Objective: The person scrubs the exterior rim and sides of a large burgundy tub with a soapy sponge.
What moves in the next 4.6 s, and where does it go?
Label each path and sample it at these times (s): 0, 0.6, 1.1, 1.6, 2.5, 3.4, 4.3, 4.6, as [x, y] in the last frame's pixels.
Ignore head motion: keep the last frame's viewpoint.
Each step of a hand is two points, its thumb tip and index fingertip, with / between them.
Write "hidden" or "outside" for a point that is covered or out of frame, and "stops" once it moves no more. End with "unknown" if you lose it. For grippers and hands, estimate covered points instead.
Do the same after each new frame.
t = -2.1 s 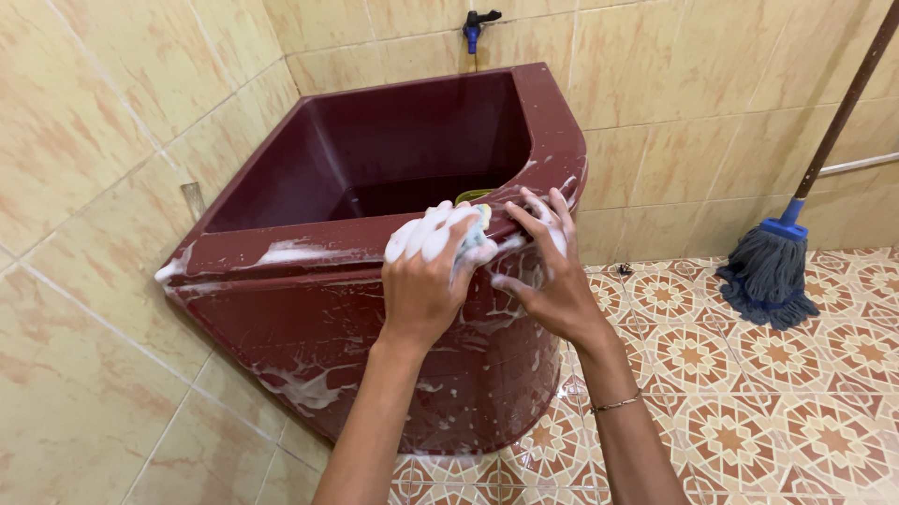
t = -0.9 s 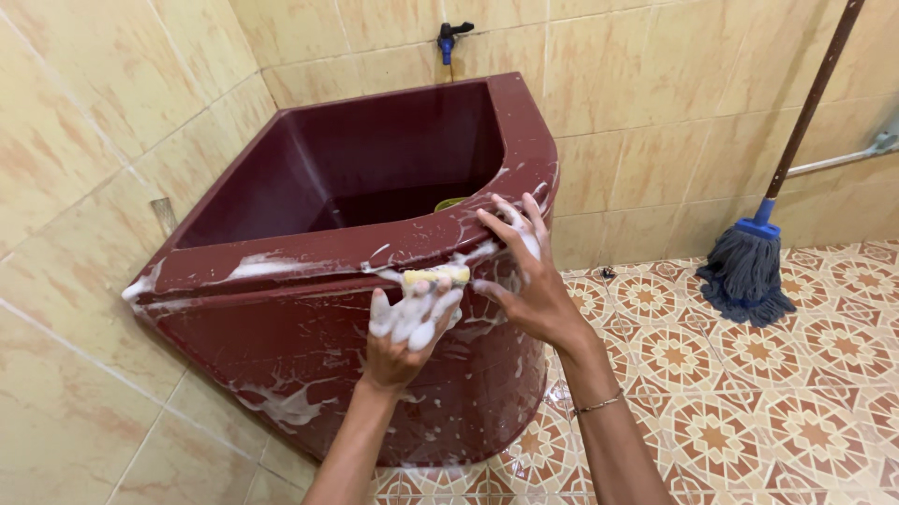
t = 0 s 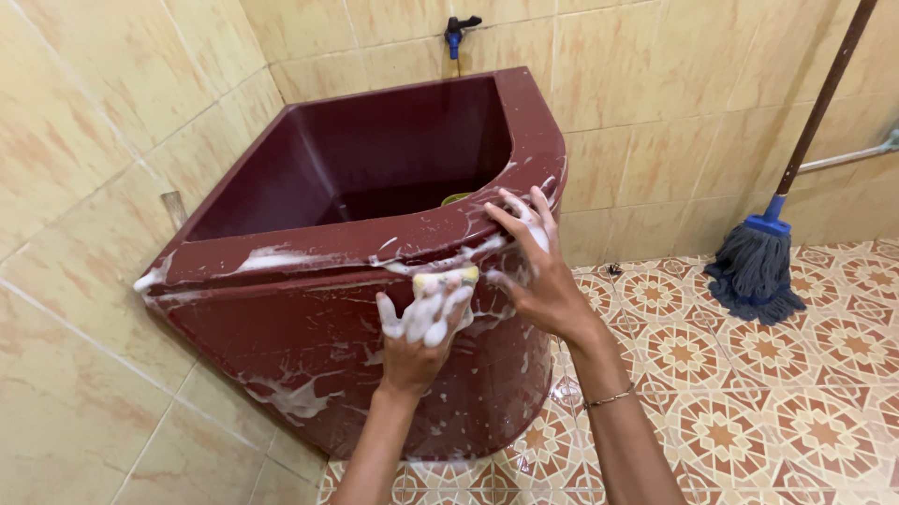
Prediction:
soapy yellow and green sponge: [445, 283] [449, 288] [423, 290] [410, 290] [350, 257] [356, 257] [376, 252] [389, 250]
left hand: [455, 311]/[464, 287] [445, 318]/[466, 293] [435, 318]/[444, 291] [418, 318]/[428, 293] [362, 278]/[338, 240] [356, 266]/[348, 236] [371, 260]/[369, 231] [387, 259]/[385, 229]
right hand: [487, 281]/[485, 210] [486, 281]/[485, 209] [486, 280]/[486, 209] [488, 280]/[487, 207] [459, 295]/[467, 217] [453, 286]/[465, 223] stops

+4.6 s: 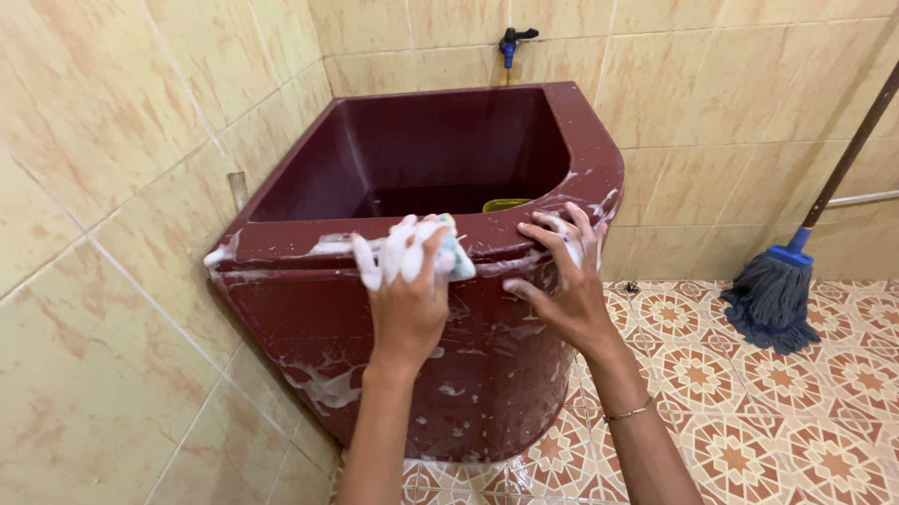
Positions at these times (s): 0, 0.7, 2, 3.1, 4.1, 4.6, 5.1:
soapy yellow and green sponge: [449, 245] [462, 245] [365, 245] [336, 241] [386, 236] [366, 241] [281, 242]
left hand: [448, 254]/[447, 225] [461, 256]/[466, 225] [358, 257]/[361, 225] [350, 250]/[334, 225] [393, 248]/[386, 220] [366, 247]/[363, 221] [286, 252]/[276, 224]
right hand: [503, 289]/[523, 227] [503, 287]/[524, 227] [496, 288]/[521, 224] [462, 283]/[494, 232] stops

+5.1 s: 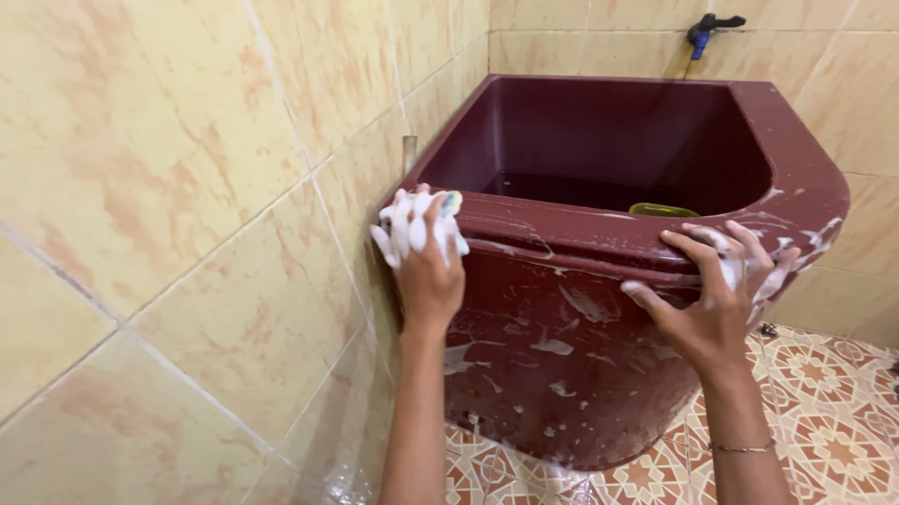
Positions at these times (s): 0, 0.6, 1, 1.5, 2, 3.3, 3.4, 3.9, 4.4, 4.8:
soapy yellow and green sponge: [447, 212] [436, 215] [443, 218] [451, 220] [455, 222] [361, 260] [363, 263] [375, 269] [374, 270] [419, 248]
left hand: [450, 222]/[444, 195] [437, 227]/[431, 200] [463, 245]/[436, 204] [481, 253]/[443, 213] [480, 251]/[447, 214] [354, 298]/[364, 253] [356, 301]/[364, 257] [371, 306]/[386, 267] [366, 309]/[387, 272] [431, 279]/[416, 241]
right hand: [620, 289]/[668, 241] [621, 288]/[669, 241] [621, 288]/[667, 241] [620, 286]/[667, 241] [624, 288]/[673, 241] [520, 274]/[527, 229] [521, 276]/[526, 228] [522, 286]/[526, 233] [532, 293]/[529, 240] [559, 293]/[569, 238]

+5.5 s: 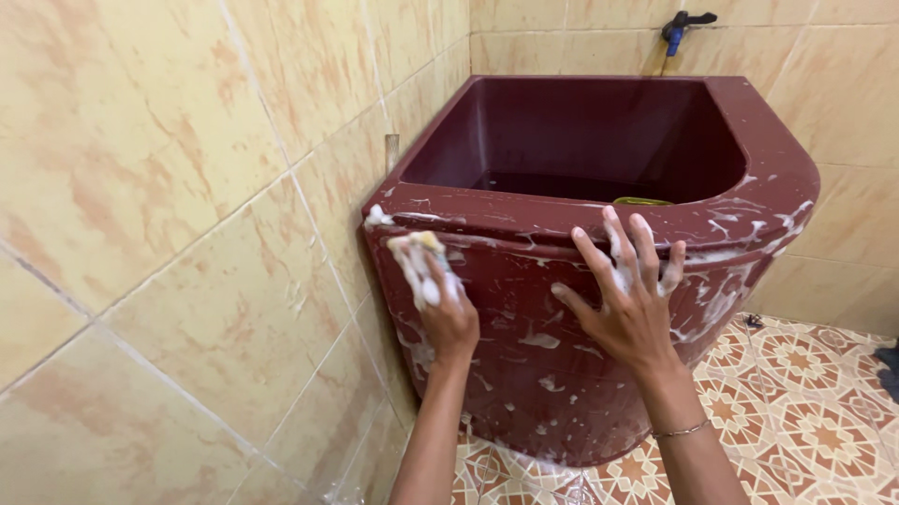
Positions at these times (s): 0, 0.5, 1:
soapy yellow and green sponge: [426, 250] [454, 255] [504, 283]
left hand: [445, 273]/[422, 242] [475, 277]/[455, 249] [516, 310]/[515, 283]
right hand: [549, 293]/[576, 233] [574, 301]/[614, 235] [574, 301]/[613, 237]

